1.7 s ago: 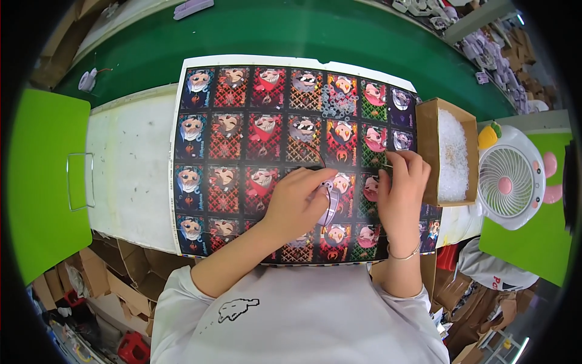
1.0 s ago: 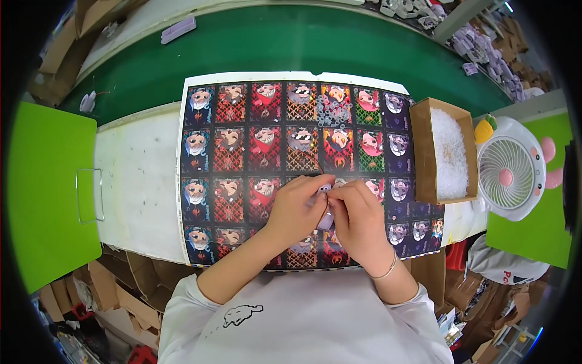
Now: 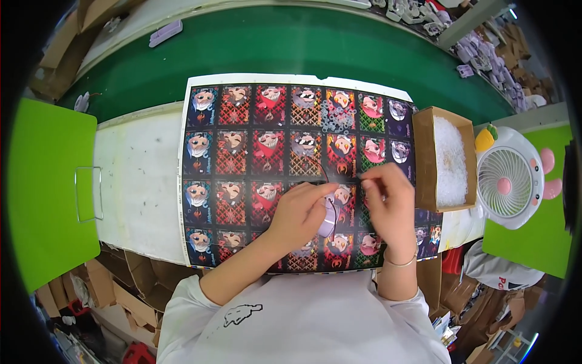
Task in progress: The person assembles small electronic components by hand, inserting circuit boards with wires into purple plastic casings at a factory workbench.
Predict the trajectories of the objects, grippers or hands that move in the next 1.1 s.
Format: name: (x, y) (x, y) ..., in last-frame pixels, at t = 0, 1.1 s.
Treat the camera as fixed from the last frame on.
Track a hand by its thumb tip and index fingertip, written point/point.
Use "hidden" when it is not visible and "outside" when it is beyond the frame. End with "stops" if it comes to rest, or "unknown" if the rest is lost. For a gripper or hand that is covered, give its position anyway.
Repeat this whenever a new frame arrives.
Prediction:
round purple casing with wires: (326, 217) (274, 48)
left hand: (318, 200)/(335, 187) (276, 64)/(276, 43)
right hand: (370, 183)/(370, 179) (373, 174)/(381, 162)

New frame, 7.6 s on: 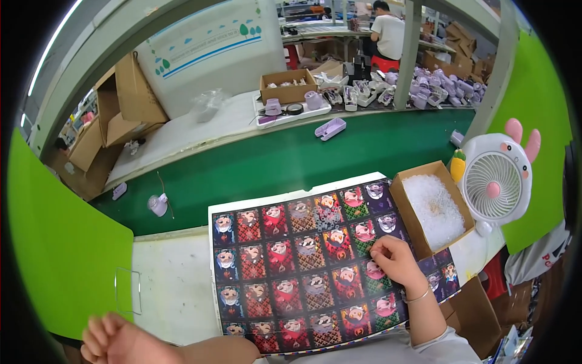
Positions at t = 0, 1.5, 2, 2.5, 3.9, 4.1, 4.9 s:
round purple casing with wires: (457, 137) (457, 137) (457, 137) (457, 137) (457, 137) (457, 137) (354, 160)
left hand: outside/(85, 358) outside outside outside unknown

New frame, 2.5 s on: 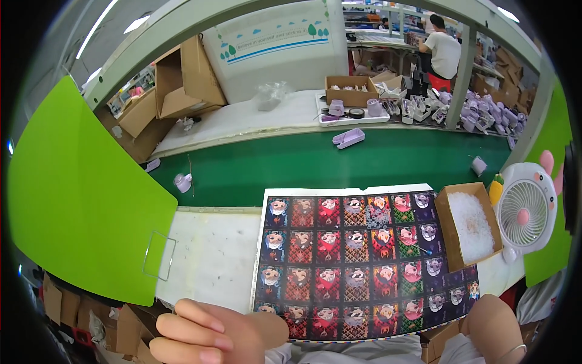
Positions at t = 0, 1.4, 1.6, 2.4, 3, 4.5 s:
round purple casing with wires: (478, 165) (478, 165) (478, 165) (410, 168) (352, 293) hidden
right hand: outside (540, 233)/(552, 236) (556, 199)/(566, 198) (419, 189)/(414, 169) (387, 233)/(393, 229) (415, 282)/(418, 280)

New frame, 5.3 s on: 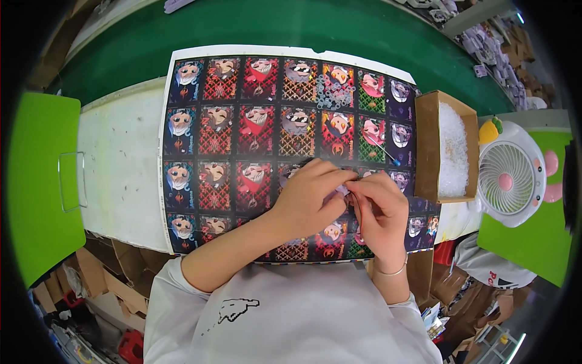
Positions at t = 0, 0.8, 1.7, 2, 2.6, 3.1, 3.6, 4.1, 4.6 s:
round purple casing with wires: (339, 193) (341, 191) (343, 189) (349, 194) (345, 198) (342, 201) (316, 213) hidden hidden
thin metal tool with blue handle: (388, 155) (351, 197) hidden hidden (403, 165) stops
left hand: (336, 196)/(351, 174) (334, 193)/(351, 172) (336, 188)/(344, 169) (334, 187)/(345, 171) (328, 188)/(345, 171) (332, 188)/(347, 171) (316, 219)/(319, 210) (340, 223)/(349, 213) (352, 218)/(361, 205)
right hand: (358, 195)/(350, 185) (356, 204)/(359, 200) (357, 192)/(357, 180) (363, 185)/(354, 178) (352, 212)/(359, 204) (338, 219)/(349, 193) (345, 134)/(341, 122) (362, 180)/(368, 178) (367, 207)/(367, 205)

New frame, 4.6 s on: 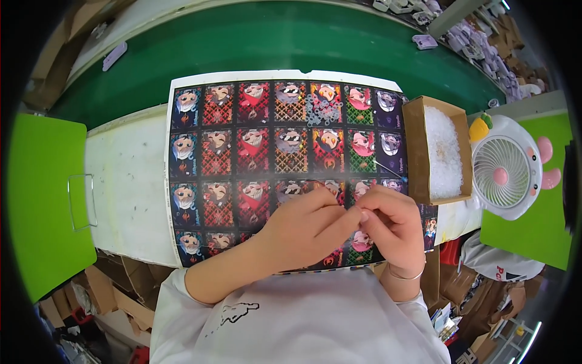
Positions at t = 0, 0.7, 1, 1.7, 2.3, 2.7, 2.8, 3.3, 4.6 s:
round purple casing with wires: hidden (325, 212) (320, 212) (321, 214) (326, 214) (326, 218) (328, 216) (309, 203) (260, 7)
left hand: (345, 227)/(351, 214) (331, 206)/(338, 194) (333, 203)/(340, 194) (329, 205)/(346, 189) (332, 202)/(341, 187) (327, 198)/(338, 182) (328, 199)/(338, 183) (303, 201)/(303, 163) (286, 169)/(288, 150)
right hand: (358, 216)/(358, 214) (353, 191)/(345, 182) (349, 205)/(341, 197) (360, 206)/(363, 201) (347, 212)/(346, 203) (352, 202)/(347, 194) (355, 200)/(350, 194) (309, 236)/(322, 192) outside

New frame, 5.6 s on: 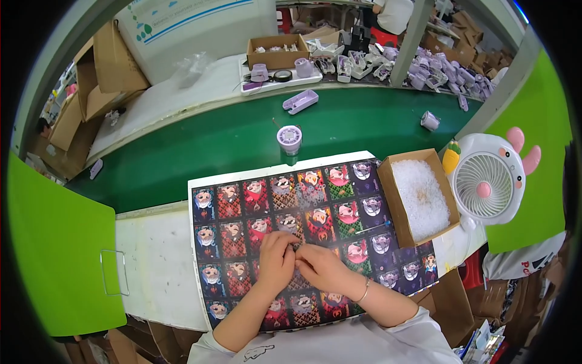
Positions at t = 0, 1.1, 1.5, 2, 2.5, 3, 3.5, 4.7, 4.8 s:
round purple casing with wires: (429, 120) (417, 125) (415, 125) (335, 247) (314, 275) (308, 268) hidden (317, 256) (320, 259)
left hand: (289, 248)/(295, 241) (299, 249)/(302, 242) (300, 250)/(303, 244) (297, 254)/(297, 232) (297, 260)/(301, 247) (309, 263)/(309, 256) (316, 274)/(320, 264) (310, 258)/(312, 245) (309, 256)/(313, 243)
right hand: (297, 264)/(301, 259) (403, 117)/(405, 114) (409, 121)/(415, 116) (348, 263)/(334, 219) (326, 293)/(320, 251) (333, 231)/(329, 226) (322, 206)/(322, 202) (350, 243)/(349, 237) (353, 233)/(348, 231)

